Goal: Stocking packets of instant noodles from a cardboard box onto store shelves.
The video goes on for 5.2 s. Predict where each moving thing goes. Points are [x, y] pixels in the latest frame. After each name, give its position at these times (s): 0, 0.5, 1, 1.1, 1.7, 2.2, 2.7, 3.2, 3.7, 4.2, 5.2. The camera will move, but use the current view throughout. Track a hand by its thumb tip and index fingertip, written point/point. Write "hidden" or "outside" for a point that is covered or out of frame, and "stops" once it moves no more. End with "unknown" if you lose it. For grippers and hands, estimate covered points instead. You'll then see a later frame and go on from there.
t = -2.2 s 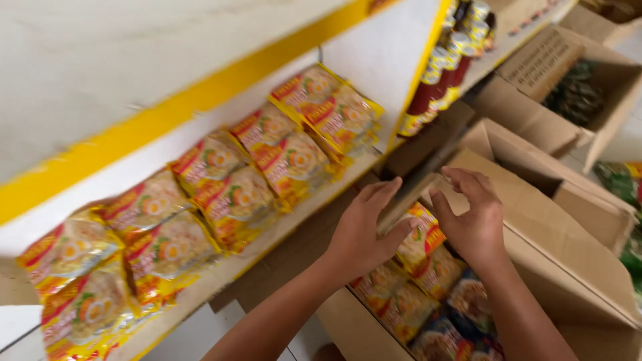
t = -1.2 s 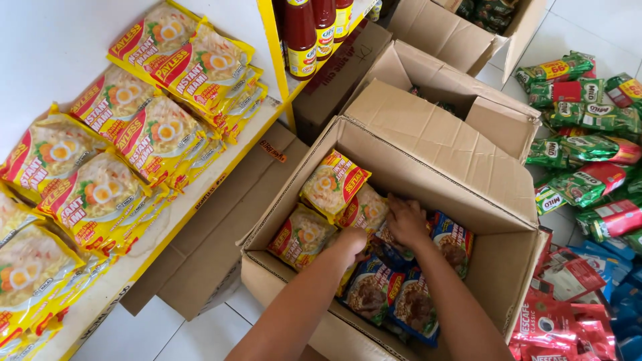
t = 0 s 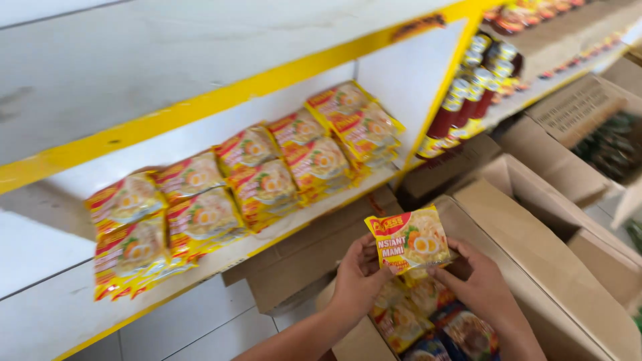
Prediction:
yellow instant mami noodle packet: [408, 241] [302, 140] [294, 123] [294, 125] [304, 126] [299, 115] stops
yellow instant mami noodle packet: [401, 325] [401, 325] [401, 325] [401, 325] [401, 325] [401, 325] [401, 325] [401, 310] [421, 290] [442, 283] [339, 161]
left hand: [395, 267]/[381, 236] [294, 160]/[277, 146] [282, 141]/[274, 124] [283, 140]/[274, 122] [281, 128]/[279, 121] [316, 144]/[315, 137] [432, 262]/[423, 267] [409, 291]/[405, 294] [408, 289]/[400, 296] [431, 303]/[423, 295] [324, 191]/[299, 165]
right hand: [431, 271]/[438, 242] [326, 158]/[336, 134] [317, 130]/[316, 108] [317, 131]/[316, 109] [316, 132]/[312, 107] [359, 168]/[365, 141] [443, 280]/[448, 258] [420, 293]/[415, 282] [437, 289]/[434, 283] [470, 286]/[463, 275] [360, 178]/[364, 145]

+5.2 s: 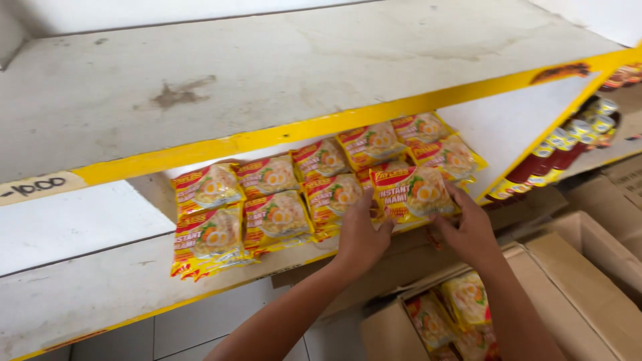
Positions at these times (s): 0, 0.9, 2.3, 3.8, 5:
yellow instant mami noodle packet: [411, 193] [378, 175] [398, 174] stops
yellow instant mami noodle packet: [429, 321] [429, 321] [430, 307] [453, 333] [344, 170]
left hand: [392, 221]/[369, 189] [373, 203]/[356, 173] [419, 326]/[418, 324] [462, 335]/[428, 320] [328, 203]/[312, 173]
right hand: [433, 215]/[443, 182] [402, 181]/[396, 159] [456, 335]/[457, 315] [472, 347]/[471, 348] [361, 198]/[371, 166]

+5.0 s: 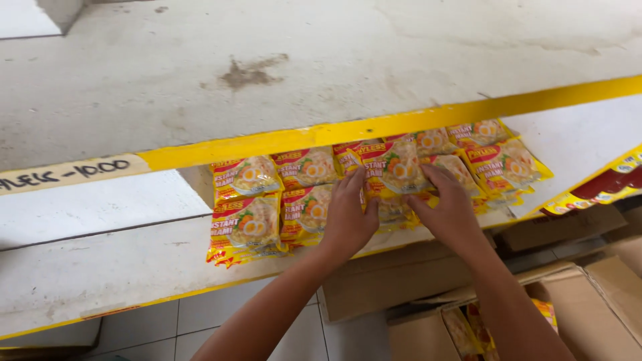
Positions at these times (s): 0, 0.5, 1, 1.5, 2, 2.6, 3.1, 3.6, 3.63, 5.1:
yellow instant mami noodle packet: [391, 166] [370, 167] [373, 166] [363, 152] stops
yellow instant mami noodle packet: outside outside outside outside outside outside outside outside outside [397, 209]
left hand: [373, 199]/[360, 167] [353, 182]/[346, 169] [357, 171]/[345, 161] [434, 209]/[418, 173] [510, 332]/[501, 330] [495, 349]/[485, 354] outside/[484, 355] [498, 358]/[484, 342] [499, 352]/[486, 339] [390, 242]/[360, 193]
right hand: [408, 198]/[422, 165] [381, 176]/[388, 152] [385, 175]/[393, 152] [459, 229]/[475, 202] [528, 347]/[537, 325] outside outside outside outside [418, 236]/[431, 195]

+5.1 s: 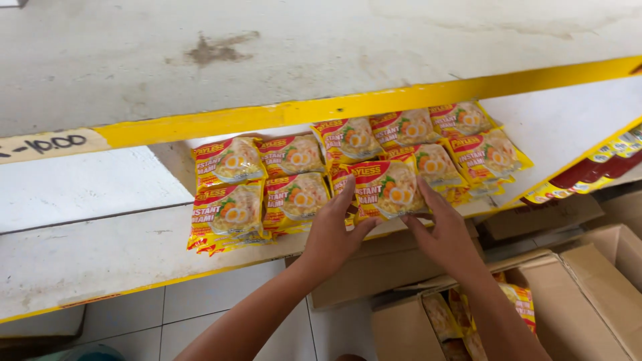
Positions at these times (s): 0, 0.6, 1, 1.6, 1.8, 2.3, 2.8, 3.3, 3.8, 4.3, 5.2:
yellow instant mami noodle packet: [386, 189] [367, 181] stops
yellow instant mami noodle packet: [512, 306] [512, 306] [512, 306] [512, 306] [512, 306] [509, 309] [503, 323] [522, 351] [513, 314] [499, 294] [310, 162]
left hand: [379, 221]/[350, 174] [357, 216]/[336, 174] [358, 213]/[334, 174] [441, 268]/[427, 222] [485, 316]/[479, 284] [494, 325]/[481, 303] [493, 323]/[480, 310] [518, 335]/[503, 296] [515, 303]/[503, 278] [499, 305]/[484, 269] [295, 195]/[270, 164]
right hand: [407, 217]/[420, 176] [391, 205]/[393, 168] [392, 202]/[393, 165] [470, 251]/[474, 223] [504, 295]/[510, 268] [535, 340]/[553, 322] [523, 336]/[523, 330] [544, 347]/[538, 342] [529, 357]/[534, 334] [520, 352]/[528, 311] [335, 189]/[338, 164]

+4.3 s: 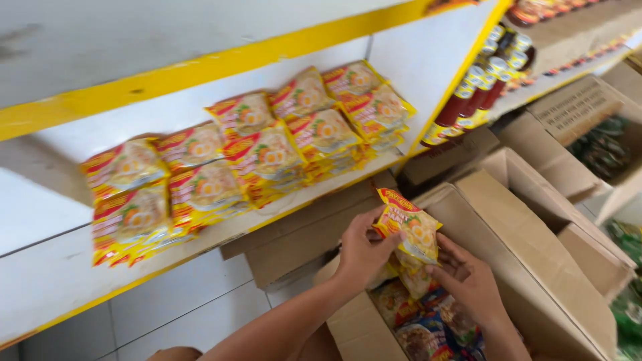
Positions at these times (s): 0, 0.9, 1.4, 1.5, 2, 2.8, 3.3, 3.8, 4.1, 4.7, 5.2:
yellow instant mami noodle packet: [408, 227] [200, 146] [186, 134] [188, 135] [198, 144] [188, 142] stops
yellow instant mami noodle packet: [414, 231] [414, 231] [414, 231] [414, 231] [414, 231] [414, 231] [414, 231] [415, 234] [415, 236] [411, 252] [420, 241]
left hand: [402, 234]/[388, 207] [191, 181]/[153, 154] [180, 164]/[145, 136] [180, 163]/[143, 134] [184, 165]/[160, 152] [175, 168]/[174, 142] [336, 231]/[338, 197] [410, 242]/[407, 227] [413, 248]/[421, 218] [398, 246]/[401, 237] [410, 249]/[407, 240]
right hand: [430, 270]/[434, 234] [234, 166]/[232, 140] [217, 145]/[208, 122] [216, 146]/[208, 125] [217, 147]/[210, 128] [248, 166]/[248, 145] [394, 219]/[398, 198] [412, 272]/[410, 268] [403, 272]/[400, 267] [424, 273]/[430, 268] [422, 268]/[431, 254]

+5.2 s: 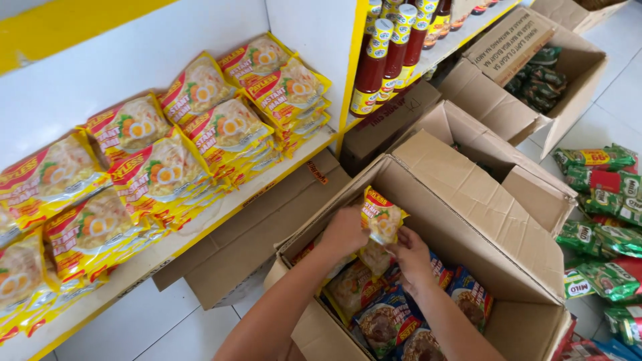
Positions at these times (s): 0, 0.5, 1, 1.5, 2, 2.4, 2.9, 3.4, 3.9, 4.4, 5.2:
yellow instant mami noodle packet: [381, 217] [333, 228] [183, 208] [86, 220] [77, 218] [69, 220] [74, 225] stops
yellow instant mami noodle packet: hidden hidden [359, 214] [359, 214] [359, 214] [359, 214] [359, 214] [359, 214] [359, 214] [370, 213] [373, 233]
left hand: [368, 231]/[364, 221] [305, 275]/[293, 259] [144, 273]/[119, 254] [58, 275]/[23, 265] [58, 270]/[19, 261] [51, 270]/[6, 247] [59, 271]/[9, 247] [107, 266]/[70, 230] [328, 278]/[329, 250] [368, 227]/[357, 217] [359, 237]/[359, 229]
right hand: [387, 245]/[395, 227] [357, 263]/[366, 220] [216, 240]/[220, 182] [109, 246]/[105, 197] [99, 243]/[75, 204] [142, 217]/[113, 190] [111, 238]/[81, 214] [198, 242]/[178, 215] [391, 232]/[388, 212] [375, 250]/[378, 238] [374, 261]/[377, 260]

